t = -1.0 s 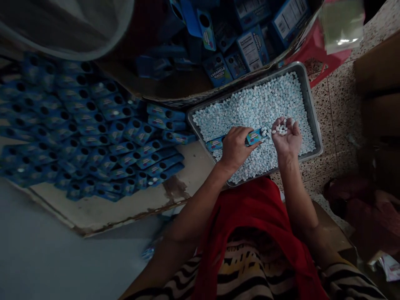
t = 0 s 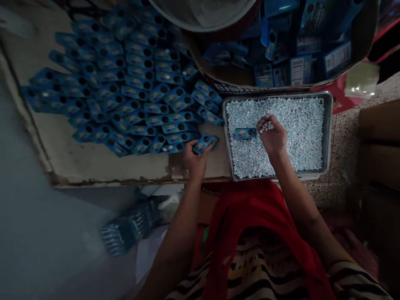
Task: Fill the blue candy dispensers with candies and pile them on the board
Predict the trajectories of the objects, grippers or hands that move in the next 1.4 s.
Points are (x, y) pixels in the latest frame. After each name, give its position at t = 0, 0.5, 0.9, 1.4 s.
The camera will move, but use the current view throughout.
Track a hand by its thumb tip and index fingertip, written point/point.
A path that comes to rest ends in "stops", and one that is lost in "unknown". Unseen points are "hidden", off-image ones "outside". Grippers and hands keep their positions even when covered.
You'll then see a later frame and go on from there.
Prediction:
blue candy dispenser: (240, 146) (205, 143) stops
right hand: (272, 111)/(268, 120) (256, 119)/(250, 130) (263, 124)/(264, 120) (260, 141)/(253, 134)

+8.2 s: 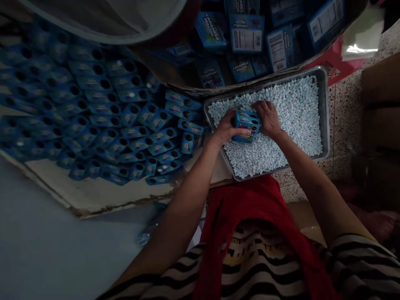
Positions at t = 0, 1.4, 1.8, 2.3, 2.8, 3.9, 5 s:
blue candy dispenser: (248, 118) (223, 122) (235, 123) (253, 127) (255, 131) (250, 130) (243, 132)
blue candy dispenser: (246, 129) (229, 131) (237, 133) (254, 136) (257, 142) (251, 141) (246, 142)
left hand: (250, 133)/(245, 114) (237, 141)/(219, 124) (233, 140)/(233, 127) (254, 143)/(254, 126) (264, 147)/(259, 125) (259, 148)/(247, 123) (250, 145)/(240, 125)
right hand: (253, 113)/(251, 107) (276, 146)/(276, 138) (279, 141)/(289, 130) (281, 125)/(272, 124) (299, 124)/(289, 125) (290, 116)/(276, 118) (290, 115)/(282, 119)

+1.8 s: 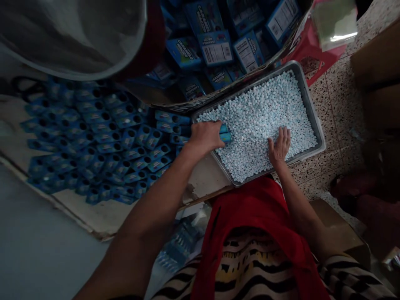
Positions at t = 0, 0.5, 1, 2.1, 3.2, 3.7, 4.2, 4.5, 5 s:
blue candy dispenser: (222, 128) (241, 129) (240, 132) (237, 133) (229, 135) (230, 133) (231, 130) (227, 130) (218, 137)
blue candy dispenser: (225, 137) (243, 138) (244, 143) (240, 143) (233, 144) (234, 142) (235, 139) (233, 139) (223, 146)
left hand: (223, 145)/(220, 133) (244, 145)/(241, 128) (253, 146)/(242, 126) (248, 148)/(232, 127) (238, 147)/(224, 129) (233, 137)/(232, 120) (246, 140)/(230, 122) (242, 144)/(226, 126) (232, 152)/(215, 133)
right hand: (269, 138)/(278, 126) (264, 121)/(256, 122) (280, 117)/(270, 119) (267, 111)/(255, 116) (266, 109)/(261, 115) (235, 110)/(238, 110) (265, 129)/(260, 125) (259, 146)/(263, 138) (243, 123)/(249, 118)

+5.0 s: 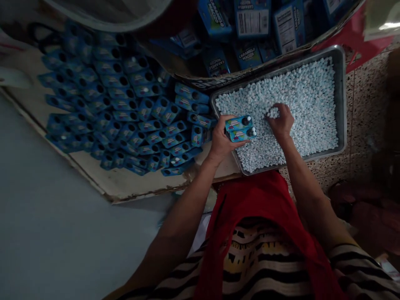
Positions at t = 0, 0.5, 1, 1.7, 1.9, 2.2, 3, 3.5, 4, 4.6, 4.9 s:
blue candy dispenser: (239, 123) (250, 125) (248, 127) (250, 133) (250, 132) (249, 127) (266, 125) (267, 122) (261, 125) (229, 109) (229, 107)
blue candy dispenser: (242, 134) (252, 136) (250, 138) (253, 145) (260, 150) stops
left hand: (250, 141)/(237, 119) (259, 139)/(249, 120) (261, 141)/(246, 121) (261, 152)/(243, 128) (255, 143)/(244, 129) (251, 133)/(246, 122) (272, 129)/(269, 118) (268, 127)/(265, 116) (265, 129)/(260, 118) (238, 113)/(227, 104) (241, 125)/(232, 109)
right hand: (265, 112)/(271, 108) (291, 108)/(273, 118) (289, 128)/(264, 130) (264, 132)/(268, 122) (279, 118)/(279, 121) (288, 119)/(284, 125) (308, 101)/(288, 121) (321, 99)/(303, 108) (304, 117)/(300, 116) (295, 111)/(293, 116) (285, 131)/(286, 128)

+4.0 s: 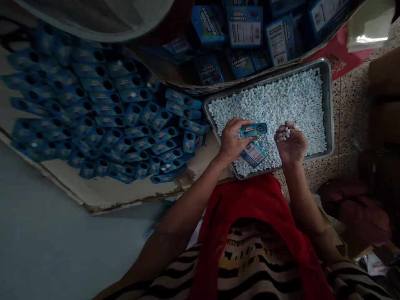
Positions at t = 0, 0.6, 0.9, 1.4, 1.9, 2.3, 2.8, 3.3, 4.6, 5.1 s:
blue candy dispenser: (253, 131) (222, 115) (222, 113) (219, 113) (219, 113) (219, 113) (219, 113) (219, 113) (144, 183) (101, 180)
blue candy dispenser: (253, 154) (253, 154) (253, 154) (253, 154) (254, 141) (255, 141) (255, 137) (249, 136) (148, 201) hidden
left hand: (257, 135)/(252, 124) (231, 120)/(220, 111) (234, 132)/(225, 116) (250, 160)/(260, 145) (259, 147)/(258, 136) (257, 145)/(259, 134) (258, 142)/(256, 133) (252, 144)/(250, 131) (127, 212)/(120, 218) unknown
right hand: (294, 125)/(290, 124) (285, 118)/(284, 122) (277, 137)/(278, 133) (248, 129)/(254, 121) (300, 115)/(284, 131) (289, 114)/(283, 130) (277, 132)/(279, 134) (265, 138)/(269, 134) (153, 186)/(131, 183) (115, 199)/(126, 201)

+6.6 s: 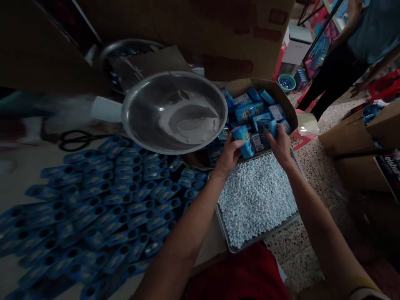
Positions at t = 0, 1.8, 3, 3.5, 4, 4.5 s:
blue candy dispenser: (242, 142) (261, 230) (221, 198) (230, 187) (253, 186) (252, 191)
blue candy dispenser: (273, 131) (273, 228) (228, 206) (232, 195) (254, 194) (255, 201)
left hand: (244, 140)/(244, 132) (253, 221)/(254, 225) (234, 208)/(220, 200) (230, 203)/(226, 188) (250, 199)/(252, 187) (264, 204)/(254, 185)
right hand: (266, 130)/(270, 128) (273, 224)/(267, 217) (236, 180)/(233, 179) (257, 193)/(255, 191) (264, 182)/(259, 181) (281, 180)/(273, 182)

